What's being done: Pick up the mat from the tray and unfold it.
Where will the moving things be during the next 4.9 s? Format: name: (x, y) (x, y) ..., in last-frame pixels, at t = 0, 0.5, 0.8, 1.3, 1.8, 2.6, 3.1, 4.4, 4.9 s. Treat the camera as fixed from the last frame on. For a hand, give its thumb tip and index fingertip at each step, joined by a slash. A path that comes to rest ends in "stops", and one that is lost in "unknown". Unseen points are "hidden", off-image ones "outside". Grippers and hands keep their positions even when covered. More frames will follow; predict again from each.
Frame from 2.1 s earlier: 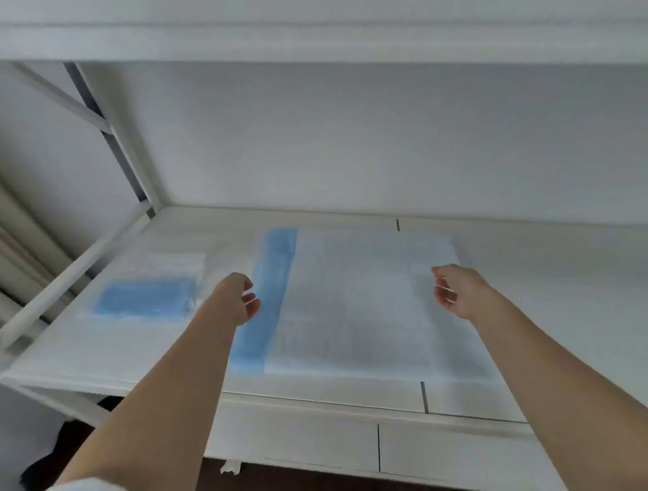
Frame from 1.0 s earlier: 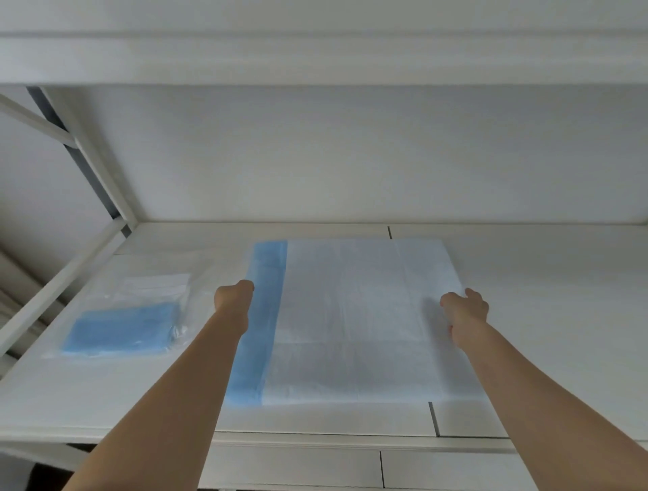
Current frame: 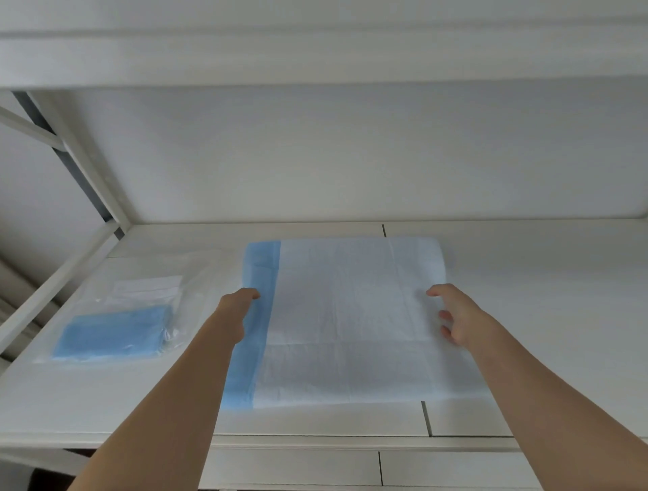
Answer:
blue and white mat: (346, 320) (345, 320) (346, 320) (347, 320) (345, 320) (344, 325) (343, 332) (338, 335) (348, 338)
left hand: (261, 293)/(251, 299) (262, 294)/(253, 299) (263, 298)/(256, 303) (261, 308)/(254, 310) (251, 294)/(244, 301) (256, 310)/(253, 311) (246, 319)/(249, 320) (260, 333)/(260, 334) (311, 342)/(316, 345)
right hand: (427, 294)/(434, 293) (427, 292)/(433, 292) (429, 293)/(434, 293) (423, 294)/(427, 295) (425, 286)/(430, 290) (429, 295)/(434, 299) (436, 309)/(442, 310) (395, 323)/(406, 292) (347, 365)/(367, 303)

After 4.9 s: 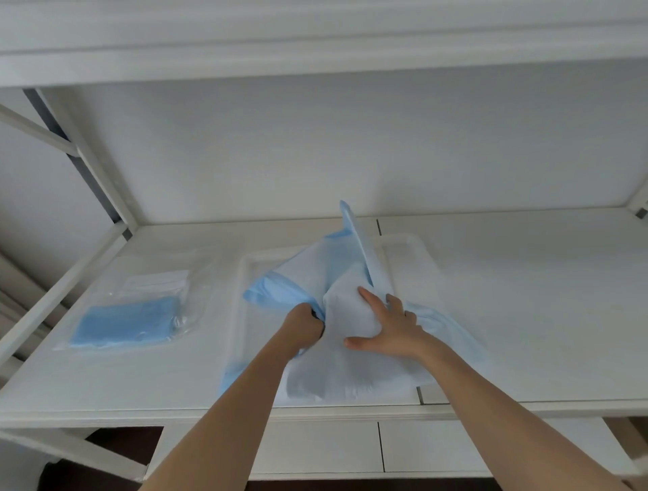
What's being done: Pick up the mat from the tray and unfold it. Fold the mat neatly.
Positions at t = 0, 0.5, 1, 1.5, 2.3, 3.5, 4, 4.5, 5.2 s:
blue and white mat: (344, 319) (351, 324) (346, 318) (353, 304) (440, 270) (536, 276) (542, 278) (524, 286) (549, 291)
translucent white plastic tray: (349, 312) (349, 312) (349, 312) (350, 294) (334, 297) (341, 293) (331, 293) (308, 295) (299, 298)
left hand: (310, 323)/(315, 324) (339, 328)/(341, 330) (276, 293)/(282, 291) (254, 325)/(257, 310) (271, 313)/(265, 303) (339, 332)/(307, 296) (304, 336)/(284, 294) (276, 342)/(260, 298) (369, 301)/(365, 290)
right hand: (343, 342)/(361, 286) (337, 337)/(355, 302) (359, 316)/(360, 303) (379, 294)/(378, 288) (476, 266)/(502, 246) (413, 304)/(416, 288) (439, 302)/(440, 291) (412, 303)/(422, 291) (476, 356)/(490, 336)

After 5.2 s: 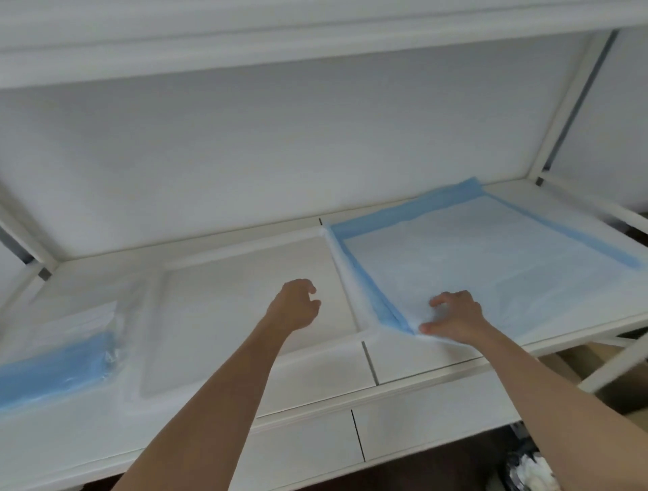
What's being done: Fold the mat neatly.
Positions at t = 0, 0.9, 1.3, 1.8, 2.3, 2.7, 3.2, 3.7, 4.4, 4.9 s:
blue and white mat: (471, 258) (526, 248) (536, 234) (544, 222) (539, 219) (545, 233) (549, 233) (558, 241) stops
left hand: (317, 297)/(313, 287) (422, 287)/(390, 290) (454, 248)/(458, 255) (449, 203)/(455, 216) (465, 192)/(462, 205) (479, 226)/(464, 232) (476, 237)/(460, 228) (459, 221)/(457, 224) (475, 223)/(479, 227) (468, 223)/(470, 227)
right hand: (421, 329)/(431, 309) (481, 302)/(481, 308) (507, 260)/(511, 267) (471, 241)/(468, 210) (474, 207)/(483, 220) (458, 212)/(453, 235) (459, 228)/(457, 241) (476, 234)/(481, 241) (476, 210)/(473, 220) (479, 204)/(475, 216)

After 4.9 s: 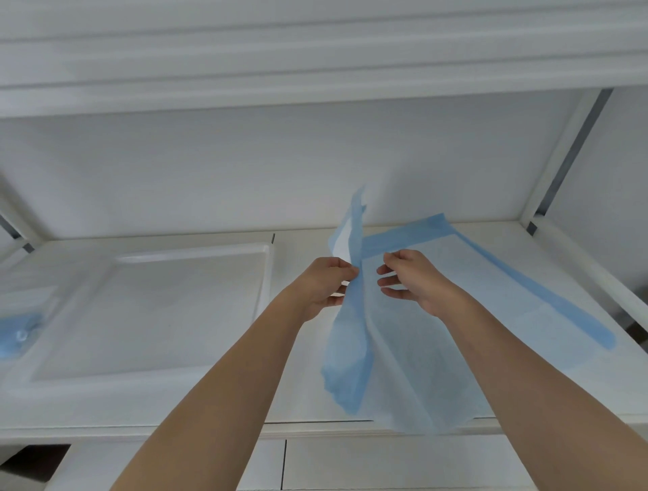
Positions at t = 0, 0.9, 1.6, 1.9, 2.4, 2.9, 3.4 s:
blue and white mat: (440, 314) (424, 298) (373, 231) (361, 211) (374, 208) (394, 212) (406, 286)
left hand: (360, 271)/(360, 275) (317, 283)/(332, 277) (234, 197)/(236, 189) (237, 181)/(223, 156) (261, 185)/(232, 150) (309, 165)/(283, 151) (329, 236)/(317, 208)
right hand: (382, 251)/(379, 263) (430, 268)/(422, 263) (511, 176)/(511, 172) (508, 161)/(532, 147) (569, 145)/(602, 133) (599, 135)/(625, 134) (420, 228)/(431, 207)

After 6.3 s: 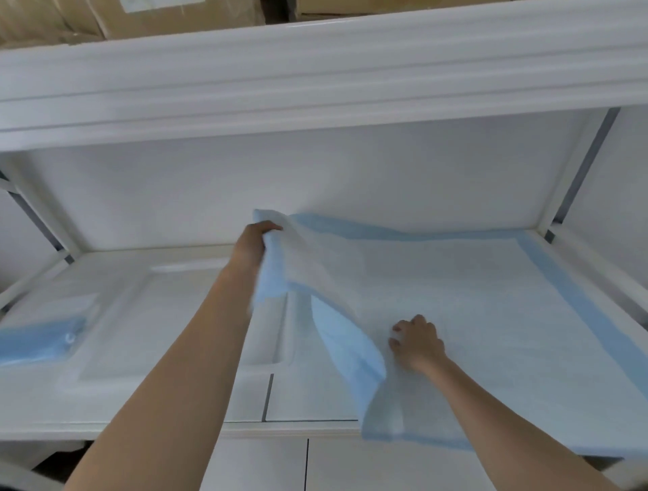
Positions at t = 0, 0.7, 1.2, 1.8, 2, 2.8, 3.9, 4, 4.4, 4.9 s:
blue and white mat: (451, 324) (476, 352) (483, 348) (502, 350) (507, 351) (444, 349) (448, 350) (449, 352) (449, 350) (440, 304)
left hand: (288, 230)/(298, 238) (462, 300)/(459, 312) (398, 289)/(407, 289) (418, 308)/(427, 301) (405, 314)/(416, 305) (346, 328)/(345, 326) (330, 377)/(351, 343) (325, 382)/(350, 344) (353, 373)/(364, 353) (346, 320)/(333, 344)
right hand: (390, 334)/(395, 327) (494, 296)/(473, 315) (499, 316)/(493, 294) (608, 349)/(614, 332) (606, 358)/(620, 330) (546, 343)/(548, 316) (559, 360)/(549, 339) (556, 360)/(550, 339) (551, 365)/(549, 342) (582, 359)/(553, 340)

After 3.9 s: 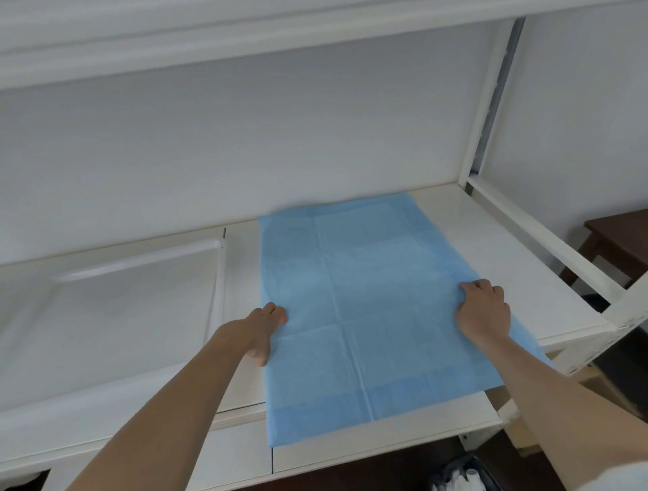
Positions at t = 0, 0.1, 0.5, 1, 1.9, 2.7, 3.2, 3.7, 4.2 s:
blue and white mat: (375, 312) (376, 313) (375, 312) (362, 269) (349, 291) (346, 277) (348, 290) (363, 297) (366, 297)
left hand: (260, 360)/(282, 322) (256, 366)/(281, 323) (282, 352)/(292, 330) (270, 300)/(259, 327) (264, 324)/(265, 323) (242, 298)/(248, 297) (250, 319)/(253, 317) (303, 315)/(289, 284) (302, 322)/(290, 288)
right hand: (472, 303)/(465, 285) (469, 304)/(465, 285) (465, 309)/(464, 288) (488, 299)/(467, 285) (444, 267)/(449, 289) (439, 266)/(446, 271) (451, 282)/(448, 282) (359, 278)/(360, 271) (345, 264)/(354, 250)

